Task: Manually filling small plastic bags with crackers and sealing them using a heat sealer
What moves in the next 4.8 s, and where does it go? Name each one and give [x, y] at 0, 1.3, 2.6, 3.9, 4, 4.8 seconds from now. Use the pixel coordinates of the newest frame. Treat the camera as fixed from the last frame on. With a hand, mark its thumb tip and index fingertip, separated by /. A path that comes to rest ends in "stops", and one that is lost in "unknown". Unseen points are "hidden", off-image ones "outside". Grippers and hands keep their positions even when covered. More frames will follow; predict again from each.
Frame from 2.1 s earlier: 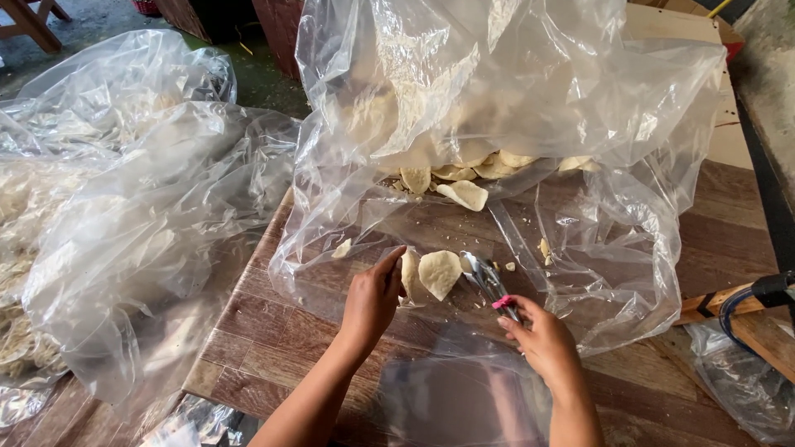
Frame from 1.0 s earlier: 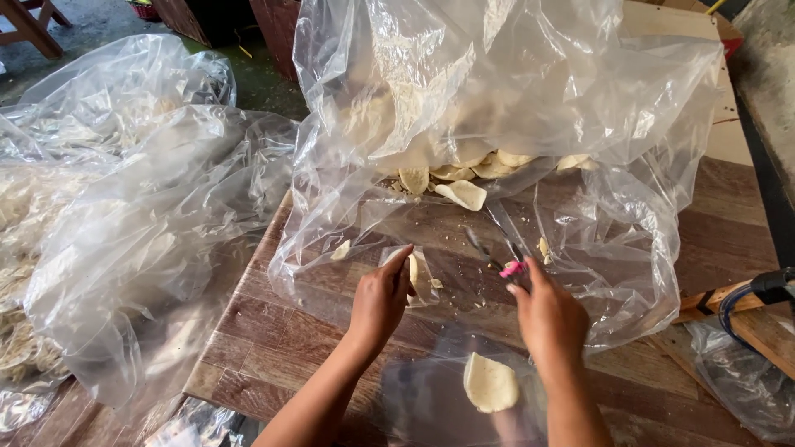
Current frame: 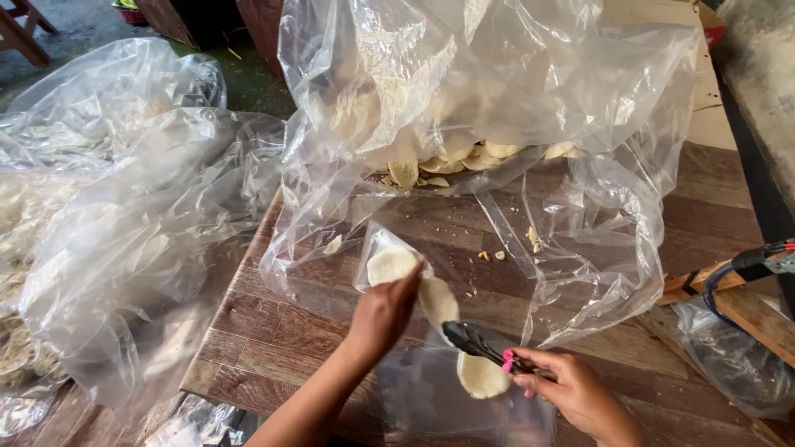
metal tongs with pink band: [491, 353] [496, 321] [546, 309] [532, 304] [497, 313] [478, 173]
small clear plastic bag: [389, 261] [423, 286] [412, 299] [429, 299] [430, 305] [381, 323]
teardrop-shaped cracker: [482, 375] [482, 375] [482, 375] [443, 297] [430, 308] hidden
left hand: [417, 284]/[420, 256] [430, 317]/[418, 250] [414, 313]/[411, 265] [434, 318]/[421, 269] [431, 316]/[423, 274] [372, 295]/[389, 279]
right hand: [519, 384]/[513, 351] [533, 347]/[520, 312] [579, 335]/[570, 296] [555, 334]/[564, 293] [531, 339]/[530, 299] [477, 192]/[485, 193]

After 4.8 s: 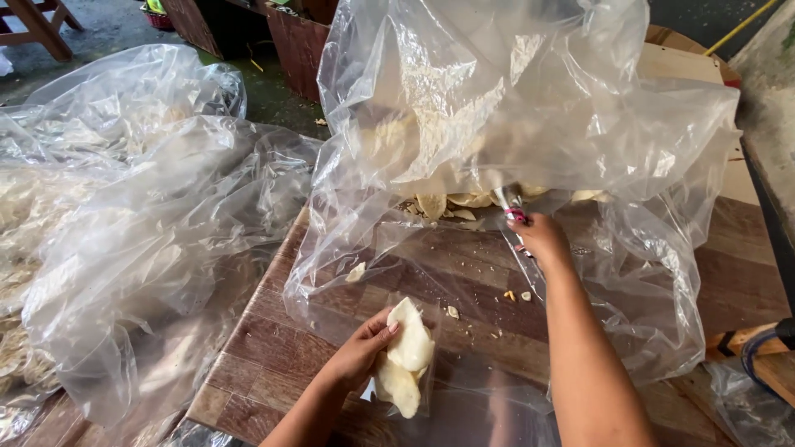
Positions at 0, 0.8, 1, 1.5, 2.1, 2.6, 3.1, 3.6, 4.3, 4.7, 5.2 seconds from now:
metal tongs with pink band: [513, 209] [514, 314] [498, 343] [556, 345] [525, 373] [494, 402] stops
small clear plastic bag: [404, 358] [420, 359] [429, 376] [435, 368] [498, 392] [542, 367] [576, 374] [527, 419] [647, 441] outside outside
left hand: [398, 328]/[414, 310] [416, 330]/[430, 300] [431, 352]/[441, 317] [433, 342]/[438, 312] [493, 382]/[502, 324] [480, 381]/[478, 375] [486, 403]/[485, 394] [542, 395]/[545, 384] [654, 387]/[661, 380] [714, 417]/[740, 408] outside
right hand: [508, 227]/[515, 228] [542, 344]/[531, 304] [539, 368]/[525, 334] [559, 375]/[578, 338] [544, 374]/[544, 364] [617, 372]/[618, 374] [649, 391]/[652, 390] [540, 403]/[541, 397] [738, 444]/[732, 425] outside outside

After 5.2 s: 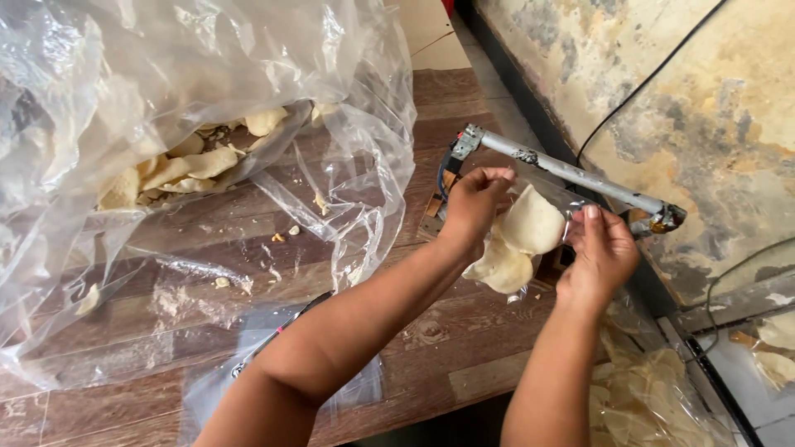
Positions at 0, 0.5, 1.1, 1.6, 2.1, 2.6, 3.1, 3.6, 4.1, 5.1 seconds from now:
metal tongs with pink band: [283, 328] [283, 328] [283, 328] [283, 328] [283, 328] [283, 328] [283, 328] [303, 330] [285, 313] [285, 313]
small clear plastic bag: [522, 236] [524, 231] [486, 270] [438, 285] [451, 336] [650, 426] hidden hidden hidden hidden
small clear plastic bag: hidden hidden hidden hidden hidden hidden hidden hidden [303, 395] [259, 386]
left hand: [514, 174]/[514, 178] [510, 167]/[508, 170] [473, 240]/[474, 235] [408, 239]/[411, 239] [462, 343]/[455, 310] outside/[530, 425] [369, 386]/[372, 362] [296, 435]/[300, 409] [284, 420]/[290, 407] [230, 379]/[225, 385]
right hand: [596, 210]/[593, 210] [595, 196]/[594, 198] [546, 243]/[532, 252] [506, 295]/[510, 282] [477, 354]/[488, 327] [638, 430]/outside [479, 348]/[485, 347] [325, 357]/[323, 346] [312, 389]/[322, 368] [270, 381]/[298, 347]

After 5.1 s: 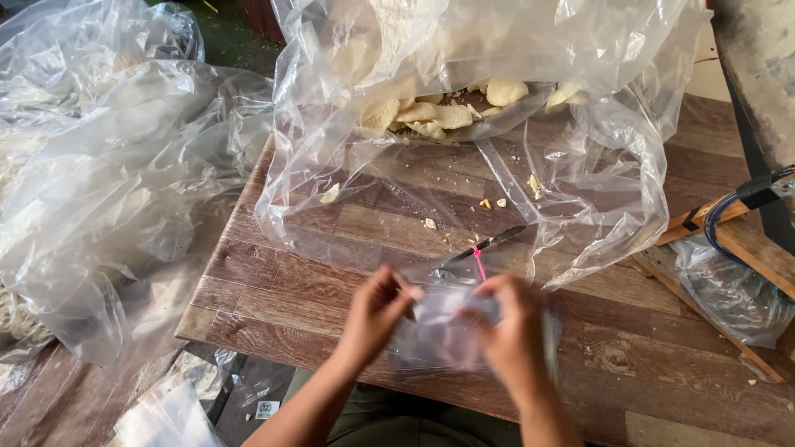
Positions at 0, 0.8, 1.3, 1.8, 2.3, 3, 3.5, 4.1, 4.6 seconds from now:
metal tongs with pink band: [478, 257] [478, 250] [483, 271] [477, 265] [519, 238] [456, 141] [529, 226] [510, 234] [504, 293]
small clear plastic bag: [441, 310] [395, 283] [388, 277] [400, 244] [404, 215] [391, 215] [393, 213] [395, 210] [389, 194]
round pale cracker: hidden hidden hidden hidden hidden hidden [474, 196] [474, 196] [451, 230]
left hand: [419, 294]/[412, 298] [375, 289]/[384, 268] [364, 284]/[374, 264] [398, 245]/[402, 240] [411, 234]/[416, 225] [413, 247]/[418, 233] [412, 241]/[420, 232] [411, 237]/[417, 226] [415, 212]/[416, 193]
right hand: [455, 309]/[481, 292] [461, 282]/[452, 246] [489, 316]/[469, 283] [465, 285]/[487, 229] [494, 259]/[536, 217] [464, 141]/[470, 129] [525, 236]/[527, 223] [513, 254]/[525, 223] [513, 307]/[498, 290]

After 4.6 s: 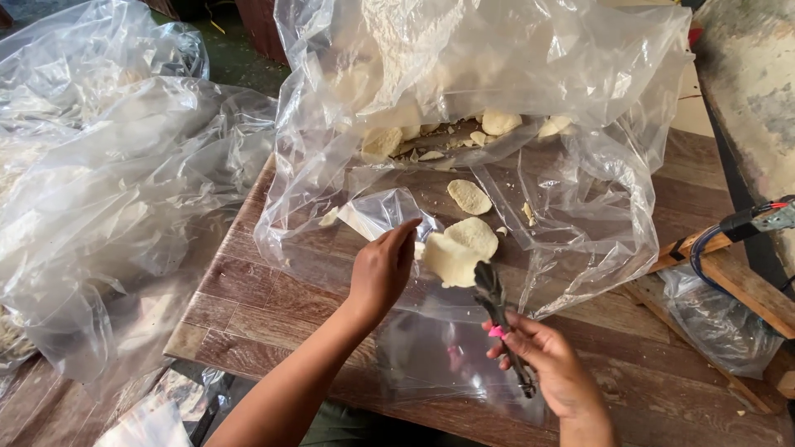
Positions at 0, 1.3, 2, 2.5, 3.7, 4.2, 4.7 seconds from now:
metal tongs with pink band: [499, 323] [496, 312] [442, 296] [471, 298] [507, 315] [496, 285] [493, 226]
small clear plastic bag: [389, 220] [408, 233] [391, 254] [393, 244] [415, 255] [415, 249] [399, 250]
round pale cracker: [473, 237] [444, 266] [420, 290] [423, 256] hidden hidden hidden
left hand: [414, 239]/[416, 220] [429, 243]/[430, 222] [415, 250]/[412, 224] [393, 234]/[399, 218] [422, 256]/[431, 234] [429, 274]/[408, 211] [403, 249]/[389, 216]
right hand: [508, 338]/[494, 319] [504, 332]/[496, 302] [451, 310]/[442, 296] [498, 311]/[484, 282] [515, 344]/[507, 303] [526, 309]/[512, 272] [493, 235]/[509, 210]

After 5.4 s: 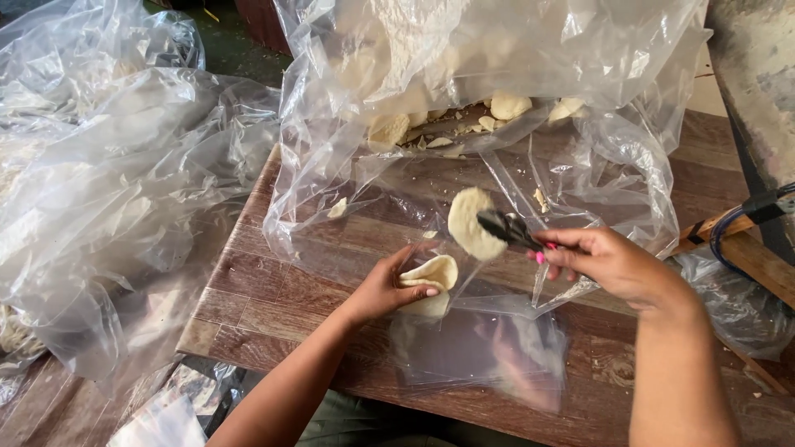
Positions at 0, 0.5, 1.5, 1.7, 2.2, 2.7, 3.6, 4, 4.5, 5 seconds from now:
metal tongs with pink band: [524, 240] [570, 262] [505, 283] stops
small clear plastic bag: [429, 283] [457, 292] [508, 344] [549, 353] [662, 338] [774, 317] outside [699, 339] [659, 361] outside
flat oval cracker: [476, 223] [460, 287] hidden hidden hidden hidden hidden hidden hidden hidden
left hand: [433, 296]/[434, 248] [440, 310]/[449, 260] [498, 315]/[511, 302] [533, 340]/[549, 325] [638, 298]/[665, 295] outside outside [697, 295]/[697, 294] [648, 311]/[647, 271] [711, 445]/[704, 367]
right hand: [552, 260]/[531, 237] [605, 287]/[572, 239] [555, 328]/[552, 307] [590, 353]/[584, 334] [757, 358]/[763, 326] outside outside [794, 324]/outside [669, 366]/[710, 336] outside

